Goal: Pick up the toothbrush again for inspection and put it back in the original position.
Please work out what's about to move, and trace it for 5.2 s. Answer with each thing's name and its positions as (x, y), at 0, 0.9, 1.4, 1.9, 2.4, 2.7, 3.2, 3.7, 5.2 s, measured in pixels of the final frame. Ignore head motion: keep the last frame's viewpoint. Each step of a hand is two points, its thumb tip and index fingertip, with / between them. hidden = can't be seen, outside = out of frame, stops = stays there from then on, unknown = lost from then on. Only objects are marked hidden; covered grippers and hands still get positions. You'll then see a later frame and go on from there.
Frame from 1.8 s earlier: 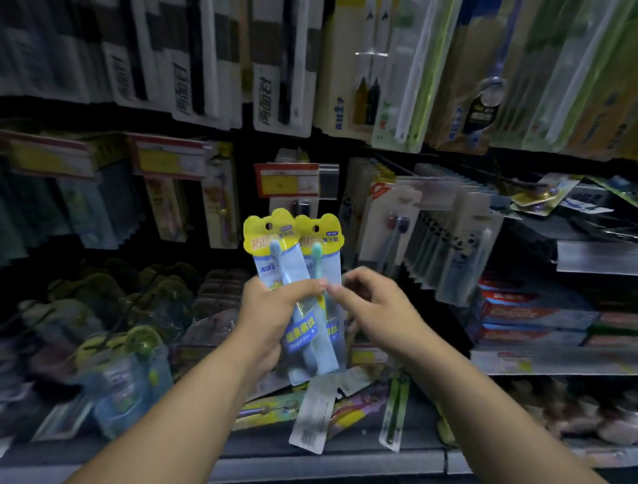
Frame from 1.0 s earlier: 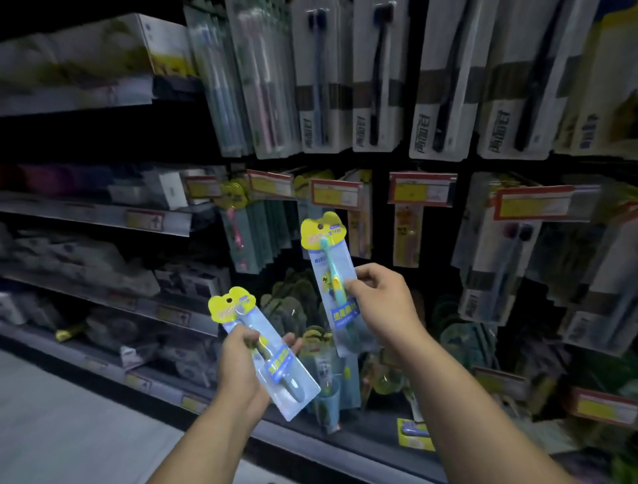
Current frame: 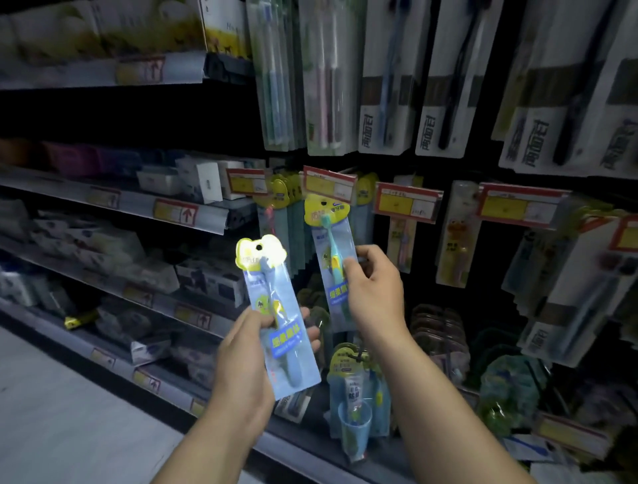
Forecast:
green children's toothbrush in blue and yellow pack: (335, 264) (325, 253) (333, 248) (337, 235) hidden hidden hidden hidden hidden
blue children's toothbrush in blue and yellow pack: (277, 314) (243, 275) (239, 272) (260, 273) (315, 270) (330, 270) (334, 257) (345, 243) (367, 238)
left hand: (274, 317)/(293, 310) (243, 267)/(263, 263) (238, 269)/(261, 263) (265, 287)/(276, 288) (298, 297)/(299, 290) (289, 299)/(287, 291) (291, 293)/(282, 281) (301, 289)/(276, 258) (544, 269)/(514, 258)
right hand: (349, 256)/(342, 259) (335, 252)/(329, 260) (346, 252)/(341, 252) (347, 232)/(355, 233) (324, 305)/(325, 288) (337, 307)/(337, 293) (339, 279)/(342, 270) (350, 253)/(353, 254) outside

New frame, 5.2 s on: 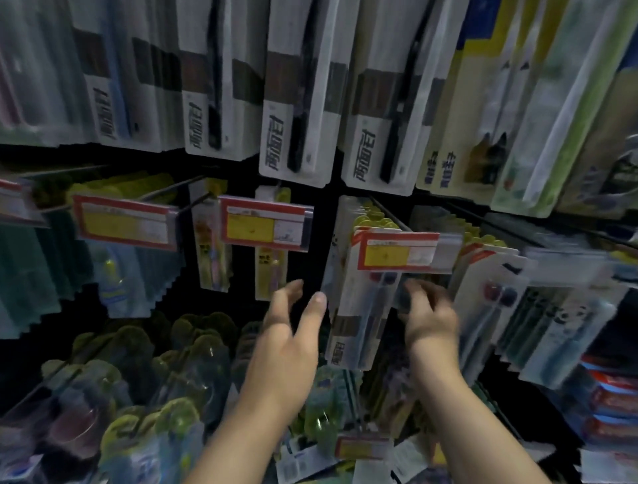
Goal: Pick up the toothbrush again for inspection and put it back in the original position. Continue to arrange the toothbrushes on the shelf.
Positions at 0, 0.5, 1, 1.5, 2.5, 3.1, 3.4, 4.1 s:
white twin toothbrush pack: (363, 304) (373, 302) (374, 314) (368, 300) (375, 318) (378, 325) (388, 337) (401, 353)
left hand: (316, 290)/(304, 274) (337, 263)/(343, 258) (347, 277)/(352, 271) (364, 280)/(322, 241) (375, 287)/(353, 263) (382, 296)/(354, 263) (386, 314)/(363, 268) (420, 322)/(375, 282)
right hand: (412, 274)/(406, 279) (410, 273)/(384, 270) (403, 274)/(369, 285) (392, 261)/(367, 259) (402, 265)/(368, 263) (405, 274)/(376, 275) (415, 273)/(376, 278) (430, 271)/(388, 277)

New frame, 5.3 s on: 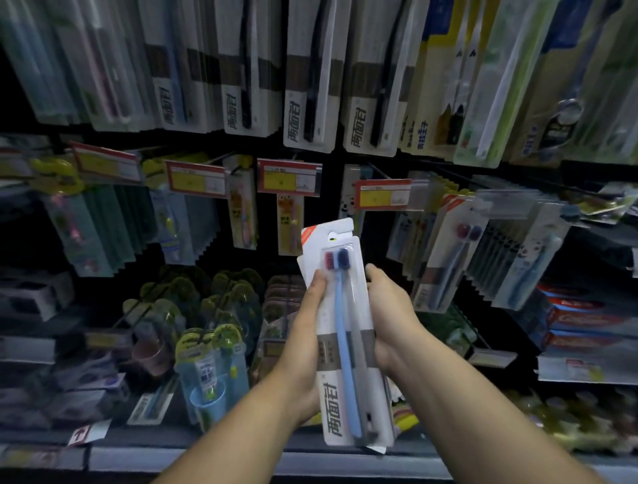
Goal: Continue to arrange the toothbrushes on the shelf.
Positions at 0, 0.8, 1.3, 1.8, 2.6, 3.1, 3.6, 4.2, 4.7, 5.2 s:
white twin toothbrush pack: (346, 334) (289, 309) (316, 295) (317, 297) (224, 112) (161, 2) (139, 9) outside outside hidden
white twin toothbrush pack: (307, 271) (262, 306) (288, 315) (266, 306) (14, 8) (33, 63) (36, 102) (71, 119) (135, 60) (187, 36)
blue children's toothbrush in blue and yellow pack: hidden hidden (248, 295) (220, 302) outside outside outside outside outside outside
left hand: (329, 274)/(368, 286) (264, 260)/(303, 271) (288, 280)/(305, 289) (260, 287)/(258, 288) outside outside outside outside/(9, 76) outside/(11, 94) outside/(1, 78)
right hand: (351, 260)/(332, 279) (279, 263)/(292, 287) (309, 257)/(309, 279) (317, 253)/(314, 263) (250, 86)/(249, 73) outside outside outside/(19, 41) (90, 48)/(92, 26) (161, 23)/(165, 10)

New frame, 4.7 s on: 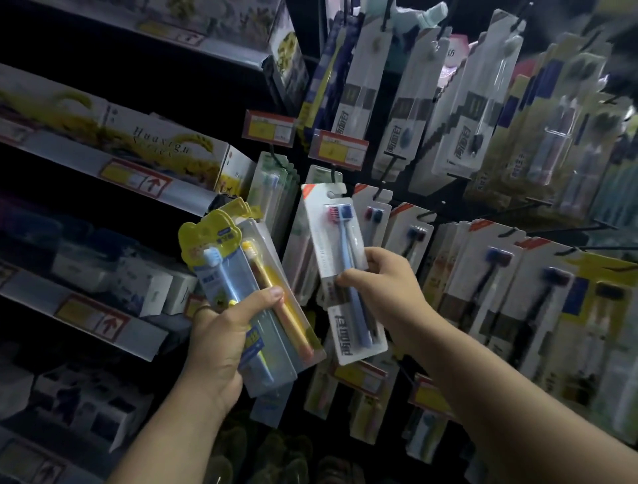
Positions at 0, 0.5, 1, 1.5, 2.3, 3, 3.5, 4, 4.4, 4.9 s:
white twin toothbrush pack: (344, 274) (368, 257) (347, 252) stops
orange children's toothbrush pack: (282, 291) (288, 296) (299, 314) (336, 406) outside (343, 396) (350, 395) hidden hidden hidden
purple children's toothbrush pack: hidden hidden hidden hidden hidden hidden hidden (365, 430) (360, 429) (358, 414)
pink children's toothbrush pack: hidden hidden hidden hidden (310, 476) (314, 428) (335, 438) (352, 450) (352, 450) (353, 444)
blue children's toothbrush in blue and yellow pack: (237, 302) (243, 302) (257, 314) (285, 415) outside (286, 441) (299, 447) (296, 456) stops
left hand: (283, 294)/(272, 288) (287, 295)/(278, 282) (301, 314)/(294, 304) (346, 422)/(321, 395) outside/(295, 469) (316, 442)/(309, 432) (341, 446)/(326, 428) (331, 443)/(321, 431) (334, 442)/(321, 428) (332, 438)/(320, 426)
right hand: (339, 276)/(341, 260) (368, 255)/(371, 247) (322, 295)/(324, 289) (335, 429)/(331, 428) outside (350, 385)/(346, 385) (334, 445)/(320, 456) (371, 429)/(360, 434) (365, 433)/(354, 436) (367, 418)/(356, 420)

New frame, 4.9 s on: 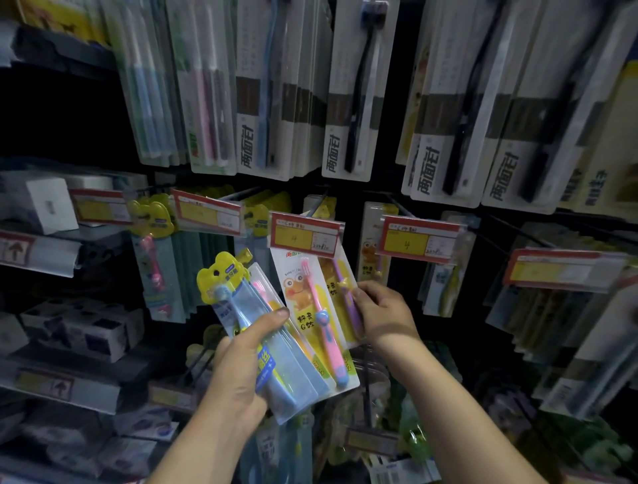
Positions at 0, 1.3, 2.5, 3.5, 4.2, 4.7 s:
purple children's toothbrush pack: (344, 284) (317, 264) (317, 264) hidden hidden hidden
pink children's toothbrush pack: (317, 314) (394, 309) (370, 261) stops
pink children's toothbrush pack: (270, 307) (312, 327) (276, 327) (303, 307) (316, 273) (288, 269)
green children's toothbrush in blue and yellow pack: (286, 339) hidden hidden (243, 321) (231, 334) (224, 319)
blue children's toothbrush in blue and yellow pack: (255, 336) (281, 340) (253, 338) (229, 341) (217, 352) (183, 335)
left hand: (292, 313)/(289, 304) (320, 329)/(308, 329) (294, 330)/(285, 320) (271, 316)/(256, 325) (263, 329)/(250, 330) (232, 307)/(224, 315)
right hand: (356, 286)/(344, 291) (396, 339)/(386, 324) (319, 307)/(329, 308) (324, 322)/(312, 323) (329, 289)/(341, 298) (246, 362)/(236, 350)

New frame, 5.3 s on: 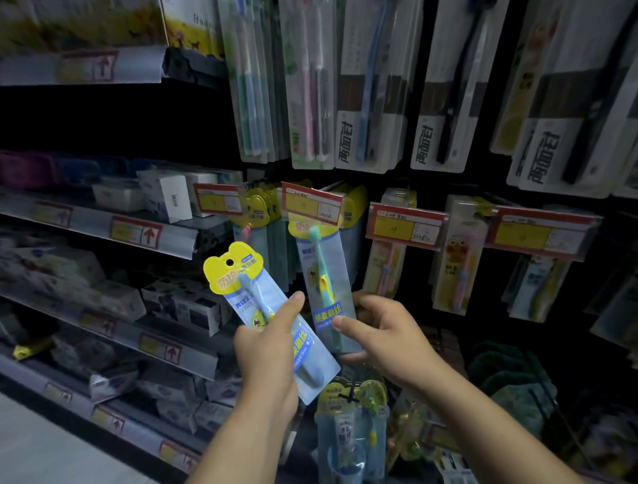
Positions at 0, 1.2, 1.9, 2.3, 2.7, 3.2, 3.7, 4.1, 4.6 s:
green children's toothbrush in blue and yellow pack: (326, 284) (334, 284) (332, 283) (338, 274) (344, 264) (330, 252) hidden hidden hidden
blue children's toothbrush in blue and yellow pack: (271, 321) (264, 318) (265, 320) (272, 318) (302, 318) (305, 305) (324, 287) (321, 286) (327, 284)
left hand: (303, 292)/(290, 309) (299, 294)/(285, 305) (298, 295)/(285, 309) (305, 295)/(293, 309) (314, 302)/(302, 324) (321, 292)/(322, 296) (310, 316)/(311, 301) (301, 322)/(304, 307) (304, 314)/(308, 299)
right hand: (338, 318)/(330, 311) (347, 321)/(344, 313) (339, 318)/(341, 318) (343, 302)/(350, 309) (351, 291)/(367, 318) (318, 356)/(316, 341) (327, 335)/(325, 318) (315, 338)/(318, 318) (318, 328)/(320, 313)

